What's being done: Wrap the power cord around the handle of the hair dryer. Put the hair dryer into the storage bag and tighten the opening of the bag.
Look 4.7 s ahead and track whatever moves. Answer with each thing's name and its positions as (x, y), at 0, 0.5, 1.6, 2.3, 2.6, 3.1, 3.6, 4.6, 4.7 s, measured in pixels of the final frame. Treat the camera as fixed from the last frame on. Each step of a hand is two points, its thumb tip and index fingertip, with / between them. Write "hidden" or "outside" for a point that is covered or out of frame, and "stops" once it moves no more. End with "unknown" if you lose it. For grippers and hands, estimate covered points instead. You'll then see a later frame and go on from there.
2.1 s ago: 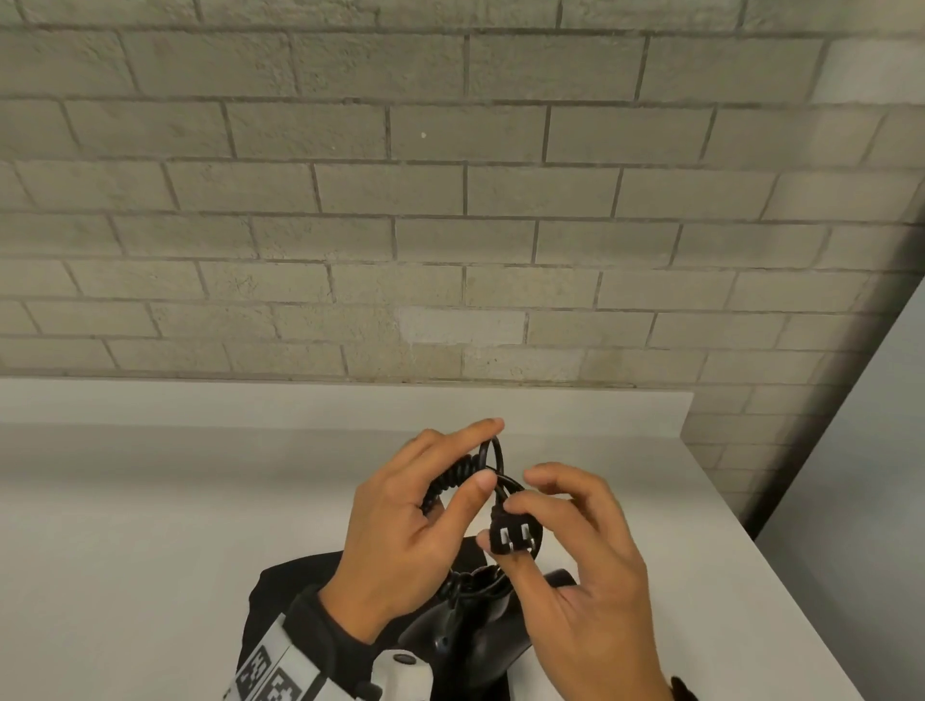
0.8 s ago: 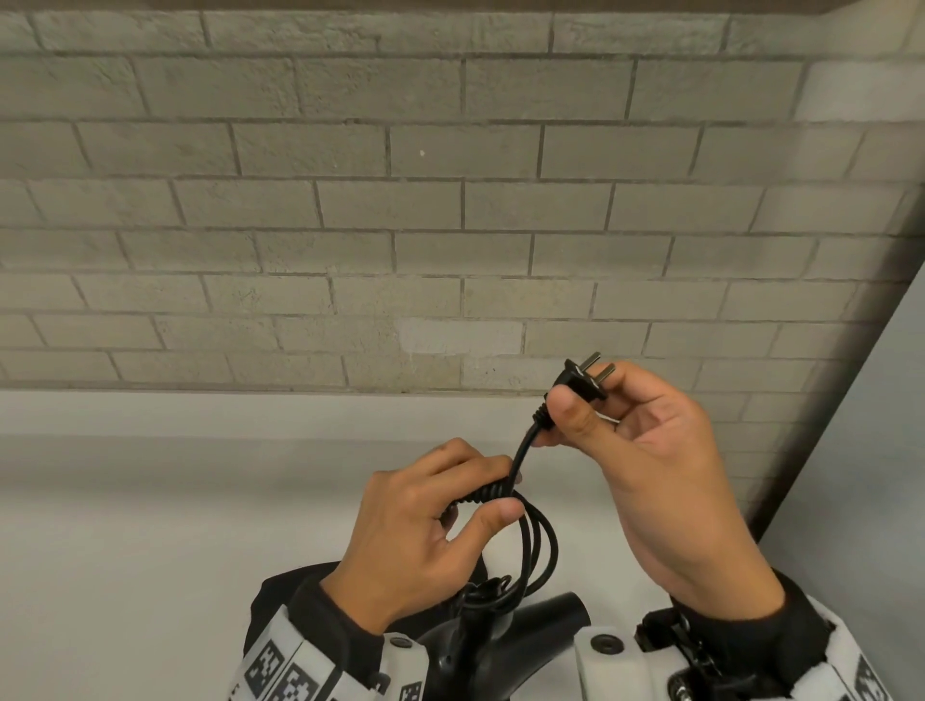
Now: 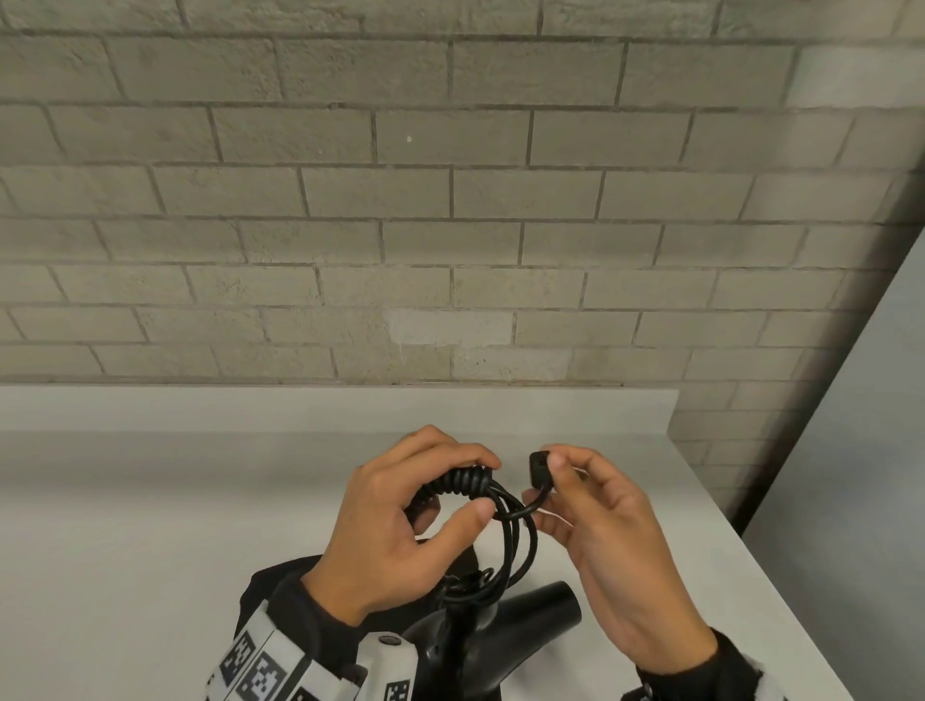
black hair dryer with cord: (470, 629) (468, 622) (513, 645) (569, 540) (577, 534) (575, 530) (566, 538) (557, 538) (557, 538)
black drawstring storage bag: (272, 587) (272, 587) (272, 587) (272, 587) (272, 587) (272, 587) (272, 587) (312, 589) (315, 559)
left hand: (488, 494)/(497, 462) (453, 451)/(464, 434) (535, 469)/(540, 461) (533, 585)/(546, 583) (527, 629)/(547, 598) (547, 677)/(537, 622) outside (362, 667)/(379, 594) (378, 630)/(384, 553)
right hand: (553, 464)/(536, 458) (529, 508)/(495, 502) (478, 627)/(496, 611) (533, 598)/(515, 548) (592, 634)/(565, 555) (565, 626)/(576, 613) (566, 663)/(579, 629) (450, 629)/(429, 593) (461, 612)/(432, 554)

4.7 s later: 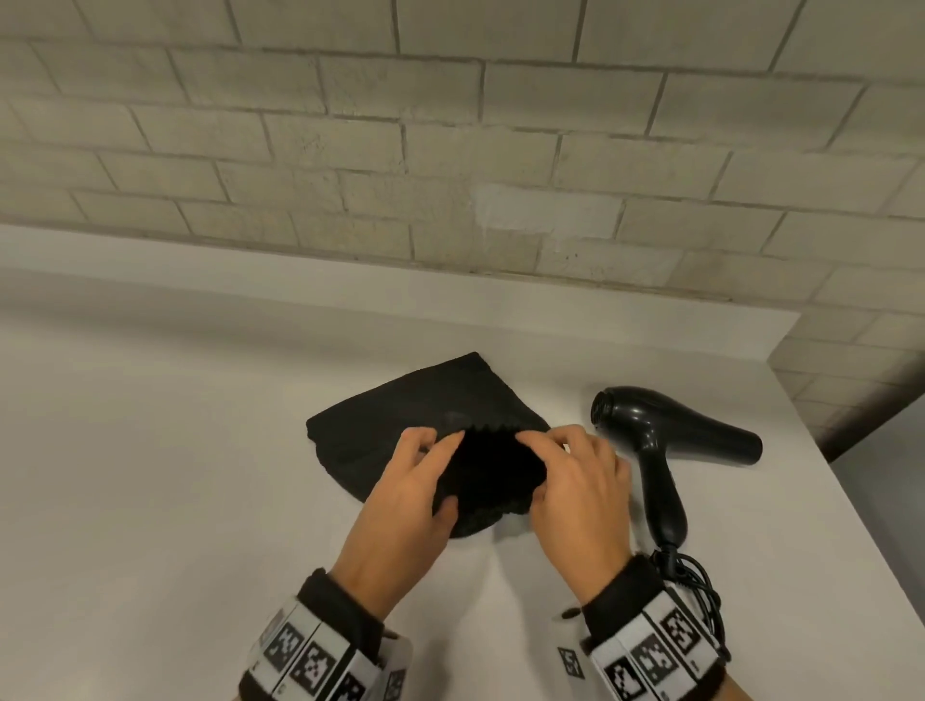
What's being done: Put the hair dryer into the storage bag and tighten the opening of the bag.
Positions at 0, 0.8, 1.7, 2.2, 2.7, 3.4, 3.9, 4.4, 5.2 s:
black hair dryer with cord: (653, 444) (653, 438) (512, 493) (519, 468) (549, 490) (515, 531) (527, 542) hidden hidden
black drawstring storage bag: (429, 426) (457, 396) (450, 367) (482, 374) (510, 406) (556, 420) (566, 418) (552, 428) (555, 461)
left hand: (459, 499)/(470, 433) (492, 463)/(487, 404) (482, 433)/(496, 364) (437, 457)/(483, 398) (467, 510)/(506, 449) (470, 528)/(515, 465) (501, 540)/(511, 507) (486, 553)/(499, 531) (471, 611)/(459, 559)
right hand: (538, 497)/(515, 441) (631, 500)/(665, 520) (604, 610)/(581, 563) (573, 552)/(576, 549) (532, 500)/(538, 519) (516, 481)/(505, 474) (536, 488)/(533, 474) (508, 493)/(501, 470) (526, 589)/(516, 579)

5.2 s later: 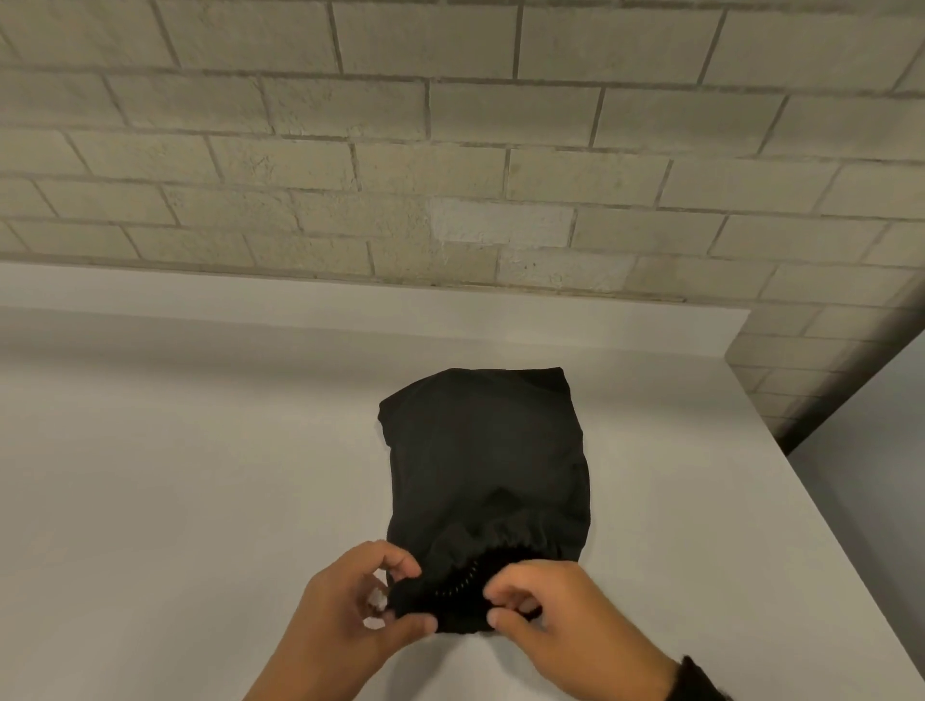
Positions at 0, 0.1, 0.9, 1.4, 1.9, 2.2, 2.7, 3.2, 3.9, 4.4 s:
black drawstring storage bag: (486, 484) (486, 490) (484, 494) (487, 501) (486, 499) (488, 501) (490, 496) (492, 489) (376, 380) (355, 368)
left hand: (434, 638)/(420, 584) (418, 652)/(407, 594) (371, 651)/(378, 621) (285, 630)/(295, 605) (275, 604)/(288, 622) (434, 542)/(442, 536) (465, 528)/(384, 483) (459, 556)/(462, 527) (349, 412)/(346, 402) (334, 398)/(327, 391)
right hand: (490, 608)/(480, 598) (545, 582)/(541, 585) (593, 572)/(595, 573) (687, 613)/(691, 628) (675, 592)/(681, 600) (525, 527)/(532, 538) (494, 541)/(571, 504) (464, 518)/(490, 519) (355, 391)/(386, 385) (344, 372)/(374, 379)

